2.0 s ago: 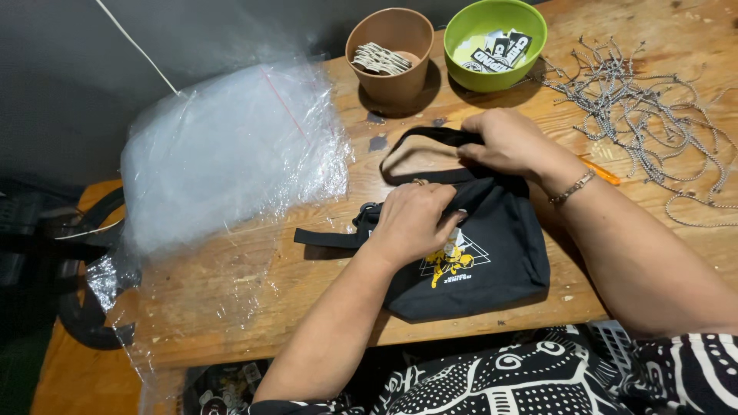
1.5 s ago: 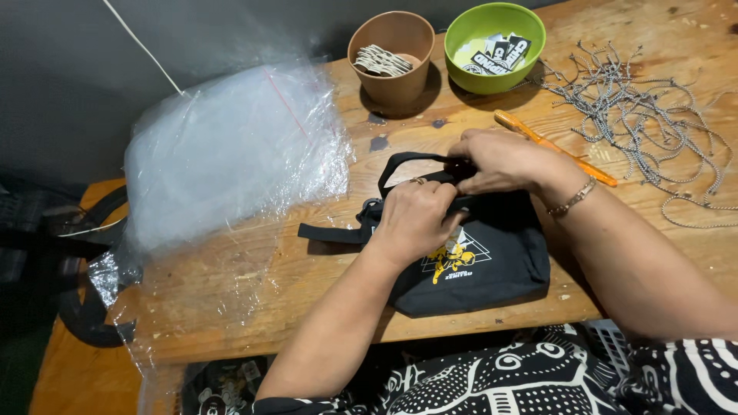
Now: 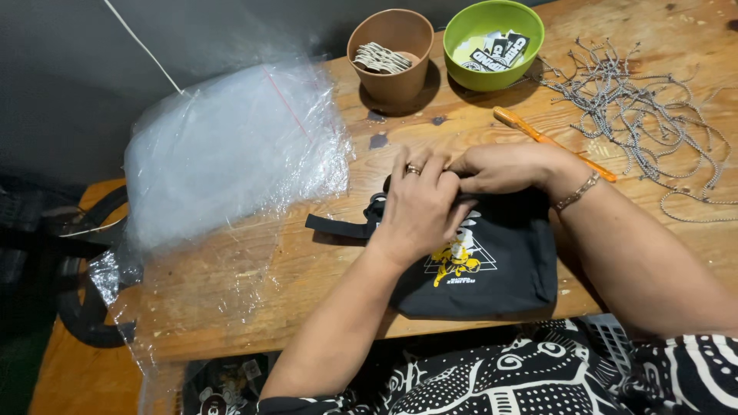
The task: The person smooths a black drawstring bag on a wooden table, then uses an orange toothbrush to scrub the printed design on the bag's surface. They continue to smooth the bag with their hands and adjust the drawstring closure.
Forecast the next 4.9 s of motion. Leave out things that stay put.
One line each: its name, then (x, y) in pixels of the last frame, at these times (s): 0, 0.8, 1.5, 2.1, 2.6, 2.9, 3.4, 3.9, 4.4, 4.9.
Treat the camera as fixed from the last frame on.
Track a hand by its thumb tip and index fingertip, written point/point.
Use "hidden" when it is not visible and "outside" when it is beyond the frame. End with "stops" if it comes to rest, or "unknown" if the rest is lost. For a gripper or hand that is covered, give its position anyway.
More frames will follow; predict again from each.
black printed pouch bag: (468, 246) (471, 238) (468, 231) (468, 231) (467, 234) (466, 235) (462, 224) (462, 221) (460, 225) (464, 234)
left hand: (471, 200)/(447, 188) (440, 198)/(421, 183) (421, 181)/(409, 179) (399, 184)/(396, 172) (399, 184)/(396, 192) (403, 185)/(400, 175) (415, 196)/(405, 154) (403, 180)/(406, 163) (403, 184)/(401, 180) (403, 190)/(401, 153)
right hand: (450, 187)/(456, 196) (482, 194)/(464, 187) (433, 194)/(443, 180) (429, 195)/(438, 176) (426, 198)/(432, 188) (417, 201)/(427, 185) (416, 173)/(425, 168) (415, 166)/(437, 177) (416, 175)/(424, 173) (442, 195)/(449, 181)

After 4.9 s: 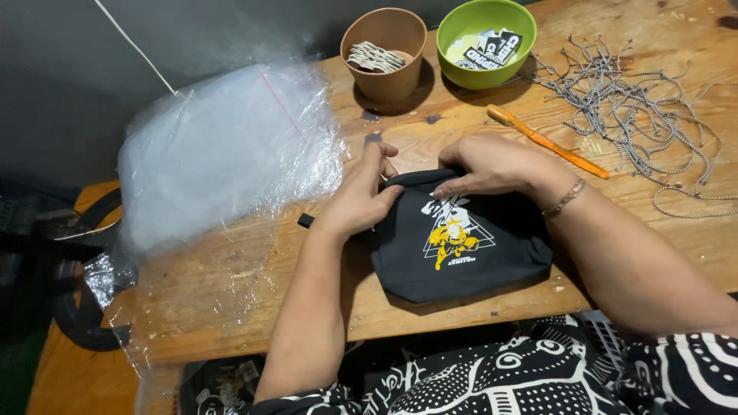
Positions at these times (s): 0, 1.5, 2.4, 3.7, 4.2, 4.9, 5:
black printed pouch bag: (458, 233) (453, 240) (448, 231) (453, 241) (464, 250) (464, 241) (463, 243)
left hand: (396, 189)/(394, 153) (419, 213)/(420, 195) (423, 213)/(423, 203) (427, 222)/(407, 207) (435, 227)/(426, 235) (428, 211)/(428, 196) (430, 210)/(423, 207)
right hand: (435, 193)/(443, 180) (449, 183)/(451, 177) (468, 170)/(477, 163) (453, 201)/(436, 186) (456, 213)/(448, 202) (440, 182)/(480, 190) (442, 187)/(479, 195)

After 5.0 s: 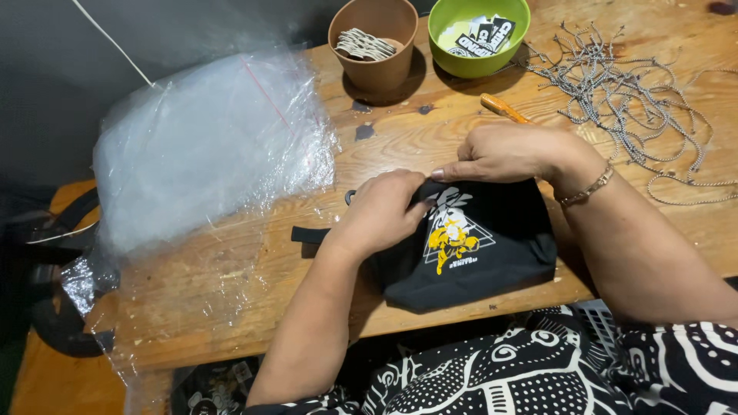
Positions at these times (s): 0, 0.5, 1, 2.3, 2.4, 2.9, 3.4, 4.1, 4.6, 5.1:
black printed pouch bag: (461, 236) (462, 239) (460, 243) (456, 210) (455, 203) (449, 194) (438, 206) (436, 210) (437, 206) (445, 206)
left hand: (427, 204)/(419, 201) (426, 189)/(410, 204) (429, 208)/(414, 210) (422, 165)/(399, 164) (414, 162)/(397, 159) (403, 151)/(389, 138) (404, 158)/(393, 142) (405, 151)/(388, 144) (406, 152)/(381, 154) (398, 148)/(381, 145)
right hand: (439, 179)/(476, 187) (447, 181)/(464, 186) (460, 180)/(467, 175) (449, 116)/(459, 119) (456, 84)/(472, 104) (408, 209)/(421, 146) (446, 148)/(447, 127) (453, 138)/(481, 153) (466, 158)/(470, 137) (455, 145)/(454, 137)

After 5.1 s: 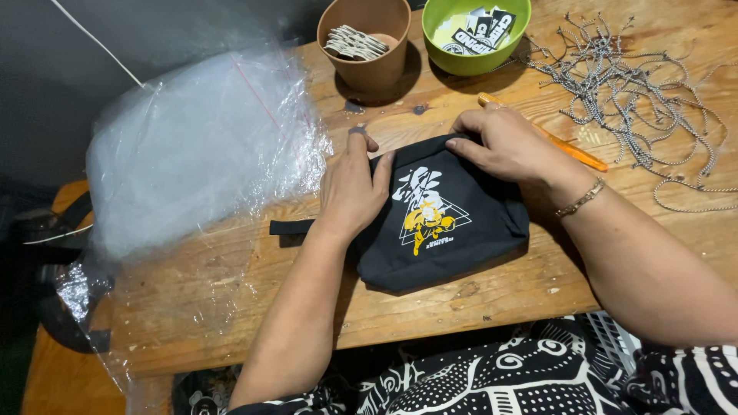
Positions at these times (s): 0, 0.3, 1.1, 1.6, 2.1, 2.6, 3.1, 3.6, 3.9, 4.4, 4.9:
black printed pouch bag: (438, 212) (438, 216) (440, 213) (429, 209) (427, 212) (423, 213) (423, 212) (422, 215) (422, 218) (426, 213) (426, 213)
orange toothbrush: (547, 137) (547, 137) (547, 137) (547, 137) (547, 137) (547, 137) (510, 126) (481, 176) (521, 165) (536, 164) (547, 167)
left hand: (388, 153)/(372, 149) (383, 160)/(362, 152) (408, 157)/(384, 132) (446, 229)/(417, 154) (447, 222)/(427, 158) (432, 205)/(425, 157) (438, 203)/(425, 153) (445, 230)/(376, 131) (450, 230)/(400, 145) (457, 238)/(404, 143) (458, 244)/(407, 143)
right hand: (449, 148)/(449, 138) (452, 149)/(453, 140) (450, 148)/(462, 139) (403, 209)/(425, 150) (428, 188)/(438, 138) (457, 158)/(465, 126) (473, 124)/(474, 124) (442, 180)/(429, 178) (470, 172)/(469, 172) (493, 179)/(493, 176) (496, 180)/(506, 176)

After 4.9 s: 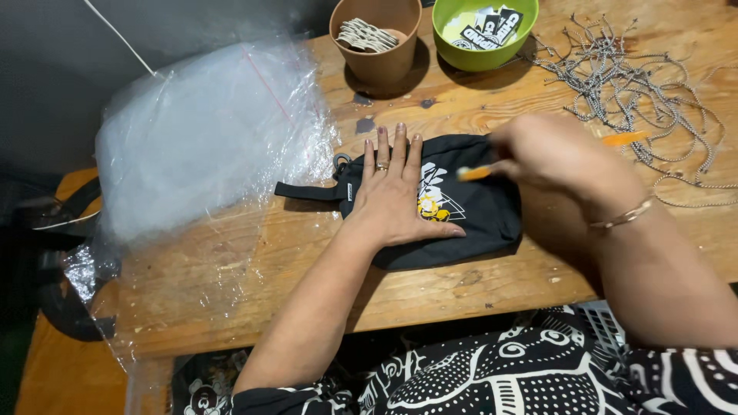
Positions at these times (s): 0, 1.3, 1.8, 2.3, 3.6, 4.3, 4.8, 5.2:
black printed pouch bag: (432, 203) (433, 202) (434, 203) (431, 204) (435, 196) (427, 173) (427, 182) (437, 203)
orange toothbrush: (552, 156) (509, 188) (537, 153) (495, 159) (585, 122) (581, 148) (599, 126) (518, 110)
left hand: (462, 233)/(415, 134) (461, 238)/(412, 133) (460, 207)/(413, 138) (461, 208)/(401, 131) (437, 163)/(383, 124) (435, 175)/(404, 118) (426, 176)/(405, 133) (414, 179)/(396, 140)
right hand: (502, 171)/(512, 168) (464, 208)/(478, 203) (482, 167)/(486, 156) (446, 169)/(452, 158) (524, 112)/(537, 114) (518, 164)/(541, 167) (534, 128)/(549, 133) (493, 101)/(482, 96)

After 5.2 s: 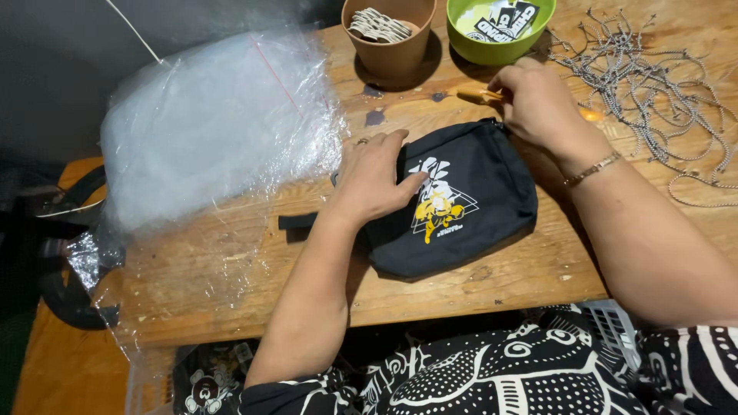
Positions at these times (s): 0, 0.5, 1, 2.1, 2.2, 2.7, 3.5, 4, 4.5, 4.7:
black printed pouch bag: (446, 198) (444, 208) (437, 178) (432, 170) stops
left hand: (424, 174)/(406, 134) (416, 183)/(401, 166) (414, 152)/(398, 132) (427, 152)/(402, 117) (436, 161)/(409, 124) (445, 175)/(418, 136) (468, 183)/(436, 142) (441, 165)/(382, 135) (437, 168)/(386, 139) (451, 161)/(391, 130)
right hand: (505, 97)/(494, 92) (458, 123)/(455, 109) (484, 138)/(482, 119) (439, 162)/(453, 106) (439, 186)/(446, 129) (438, 190)/(443, 135) (436, 191)/(445, 139) stops

